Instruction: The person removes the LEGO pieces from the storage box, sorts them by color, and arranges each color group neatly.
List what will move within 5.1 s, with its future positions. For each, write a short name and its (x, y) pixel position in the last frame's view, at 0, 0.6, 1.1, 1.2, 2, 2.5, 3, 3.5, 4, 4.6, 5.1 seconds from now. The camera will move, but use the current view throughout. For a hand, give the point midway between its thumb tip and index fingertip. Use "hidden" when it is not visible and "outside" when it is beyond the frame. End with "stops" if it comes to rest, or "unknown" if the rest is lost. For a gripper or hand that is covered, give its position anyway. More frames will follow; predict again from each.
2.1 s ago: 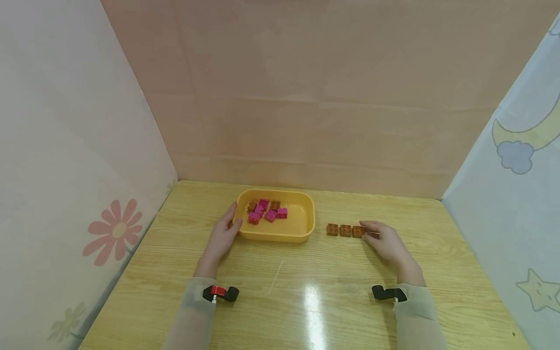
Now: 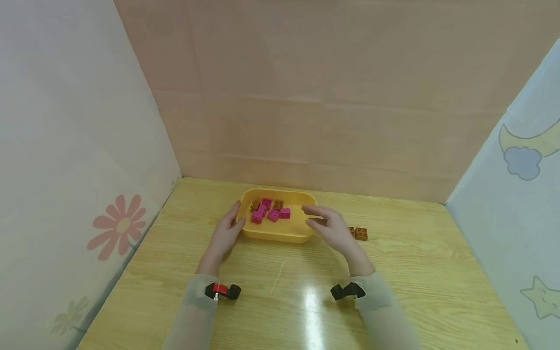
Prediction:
right hand: (309, 215) (283, 206) (285, 201) (285, 201) (286, 202) (284, 205) stops

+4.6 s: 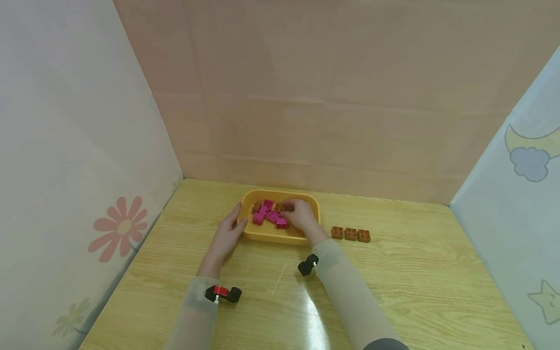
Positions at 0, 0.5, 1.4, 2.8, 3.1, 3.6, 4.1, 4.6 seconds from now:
brown square LEGO brick: (279, 207) (279, 208) (281, 208) (339, 214) (357, 221) (381, 233) (377, 237) (378, 237)
right hand: (285, 210) (284, 210) (286, 209) (348, 214) (367, 221) (391, 232) (388, 236) (387, 237)

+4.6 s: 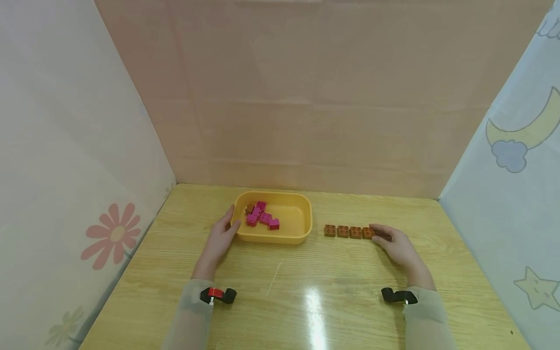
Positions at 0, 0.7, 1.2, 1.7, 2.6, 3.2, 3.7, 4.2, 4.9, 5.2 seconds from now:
right hand: (378, 232) (379, 232) (379, 220) (323, 210) (255, 210) (250, 208) (247, 210) (248, 211) (248, 209) (250, 205)

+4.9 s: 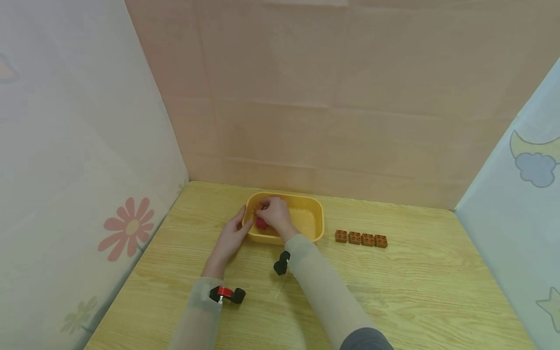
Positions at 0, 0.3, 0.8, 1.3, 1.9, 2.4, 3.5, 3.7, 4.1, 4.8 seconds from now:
brown square LEGO brick: (261, 208) (263, 205) (278, 203) (297, 208) (325, 216) (352, 224) (396, 238) stops
right hand: (260, 210) (262, 205) (283, 202) (304, 207) (332, 217) (361, 225) (406, 239) (409, 241) (407, 241) (405, 243)

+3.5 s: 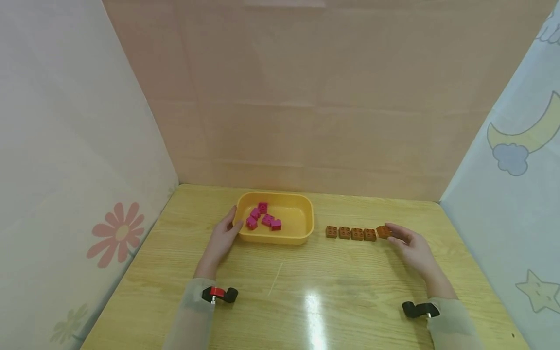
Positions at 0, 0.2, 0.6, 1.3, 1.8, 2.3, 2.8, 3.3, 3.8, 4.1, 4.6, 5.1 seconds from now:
right hand: (394, 232) (397, 234) (395, 233) (393, 236) (392, 236) (392, 236) (394, 236) (400, 234) (398, 226) (382, 222) (334, 215) (286, 214)

